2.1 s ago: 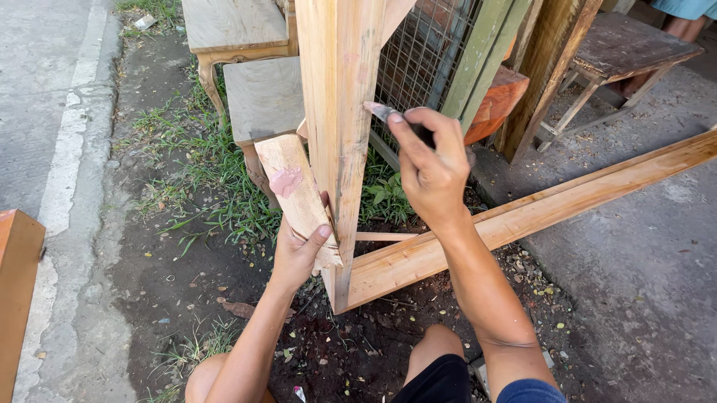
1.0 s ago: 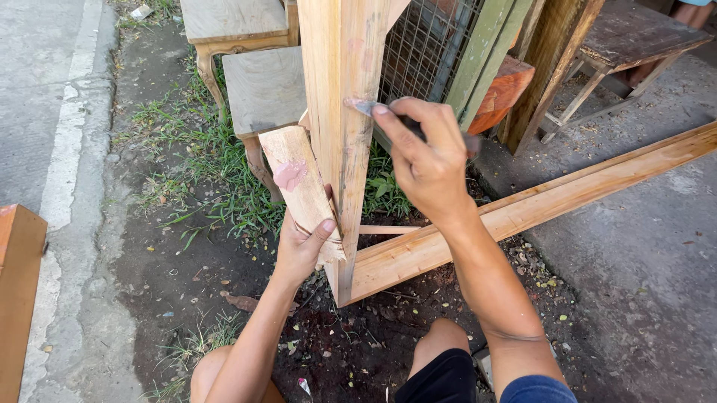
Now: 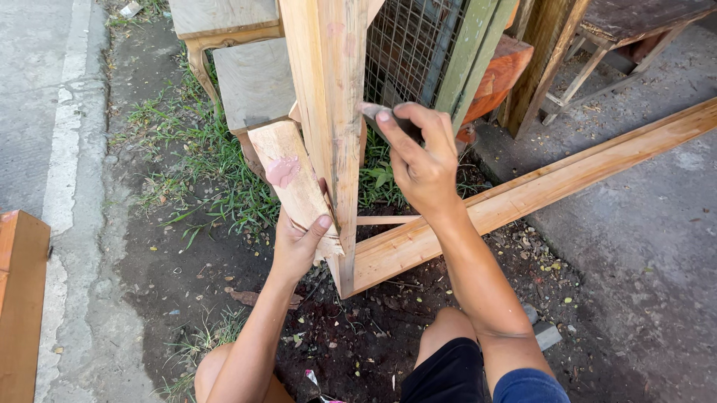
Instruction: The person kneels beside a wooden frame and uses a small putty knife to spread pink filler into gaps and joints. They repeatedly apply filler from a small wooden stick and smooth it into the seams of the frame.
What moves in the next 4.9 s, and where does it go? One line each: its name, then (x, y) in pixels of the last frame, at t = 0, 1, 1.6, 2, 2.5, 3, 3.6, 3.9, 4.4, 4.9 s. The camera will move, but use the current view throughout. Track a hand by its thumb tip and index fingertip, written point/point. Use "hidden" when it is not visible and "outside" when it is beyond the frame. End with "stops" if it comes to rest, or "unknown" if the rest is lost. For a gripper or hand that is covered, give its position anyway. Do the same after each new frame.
small putty knife with dark handle: (407, 128) (413, 126) (400, 134) (409, 107) (419, 112) (414, 128) (402, 130) (408, 164) (394, 196) (389, 205)
right hand: (399, 136)/(383, 113) (401, 135)/(385, 119) (397, 146)/(383, 128) (394, 106)/(394, 100) (407, 115)/(399, 103) (406, 135)/(389, 121) (398, 139)/(377, 122) (403, 163)/(395, 150) (393, 194)/(387, 181) (386, 208)/(379, 195)

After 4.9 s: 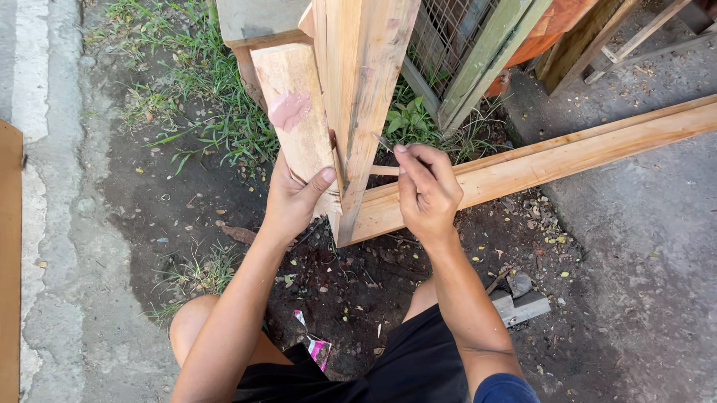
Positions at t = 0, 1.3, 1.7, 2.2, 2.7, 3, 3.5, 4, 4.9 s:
small putty knife with dark handle: (410, 161) (419, 156) (419, 158) (417, 158) (404, 153) (402, 160) (411, 154) (398, 155) (430, 129)
left hand: (334, 170)/(319, 131) (338, 176)/(318, 132) (338, 177)/(318, 133) (340, 181)/(319, 135) (340, 181)/(320, 137) (341, 178)/(321, 136) (340, 179)/(319, 136) (341, 183)/(322, 139) (337, 176)/(322, 135)
right hand: (406, 164)/(401, 148) (406, 163)/(395, 149) (401, 154)/(391, 148) (394, 157)/(383, 147) (393, 158)/(378, 145) (389, 161)/(377, 152) (390, 153)/(382, 146) (386, 162)/(369, 148) (408, 130)/(402, 121)

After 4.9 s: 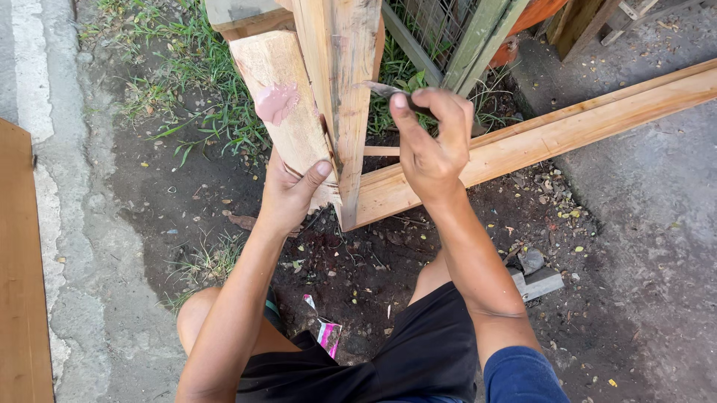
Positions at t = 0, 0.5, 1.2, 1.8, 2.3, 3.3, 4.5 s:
small putty knife with dark handle: (420, 105) (409, 117) (400, 108) (407, 108) (408, 93) (391, 97) (437, 88)
right hand: (398, 109)/(388, 99) (394, 117)/(380, 99) (382, 110)/(371, 97) (394, 115)/(377, 99) (380, 93)/(370, 83) (379, 103)/(375, 96) (431, 88)/(434, 81)

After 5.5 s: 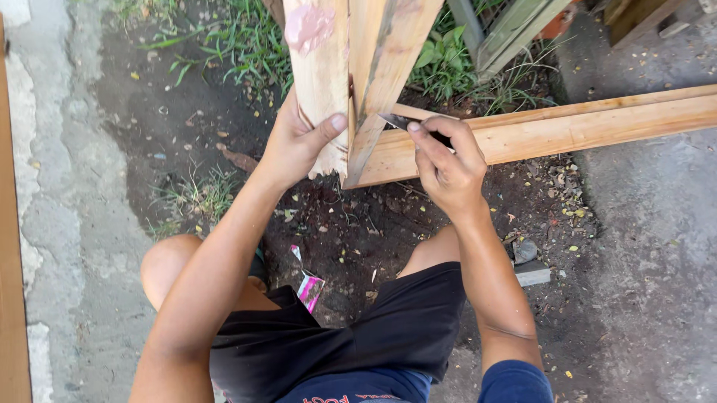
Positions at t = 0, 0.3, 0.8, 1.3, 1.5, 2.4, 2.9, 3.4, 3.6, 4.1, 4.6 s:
small putty knife with dark handle: (430, 134) (412, 116) (420, 130) (422, 126) (416, 121) (389, 178) (346, 211) (348, 224) (338, 223) (344, 221) (404, 143)
wood scrap with pink filler: (318, 65) (319, 77) (321, 81) (321, 83) (321, 80) (300, 107) (281, 150) (302, 228) (309, 229) (303, 213) (306, 147)
left hand: (344, 117)/(330, 67) (342, 117)/(330, 74) (345, 123)/(331, 74) (346, 125)/(330, 75) (346, 125)/(331, 77) (323, 120)/(316, 98) (310, 165)/(303, 151) (305, 251)/(297, 244) (310, 253)/(301, 244) (301, 238)/(293, 229) (317, 173)/(313, 152)
right hand: (421, 138)/(415, 126) (402, 123)/(397, 115) (407, 134)/(394, 118) (407, 131)/(394, 115) (402, 127)/(388, 110) (374, 187)/(383, 179) (339, 222)/(345, 213) (349, 230)/(345, 215) (341, 232)/(334, 216) (351, 224)/(345, 213) (400, 145)/(398, 136)

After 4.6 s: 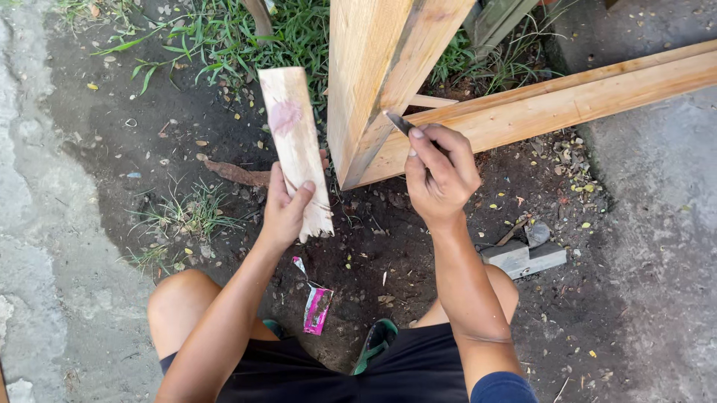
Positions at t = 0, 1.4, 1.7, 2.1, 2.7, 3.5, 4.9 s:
small putty knife with dark handle: (421, 138) (415, 132) (405, 132) (407, 132) (402, 130) (427, 121) (430, 130)
wood scrap with pink filler: (296, 152) (317, 142) stops
left hand: (312, 181)/(304, 157) (338, 182)/(329, 138) (337, 183)/(330, 143) (335, 176)/(334, 143) (334, 173)/(326, 138) stops
right hand: (414, 140)/(415, 130) (401, 135)/(403, 120) (391, 141)/(393, 121) (405, 139)/(406, 122) (403, 132)/(399, 116) (412, 127)/(407, 109) (411, 135)/(412, 118)

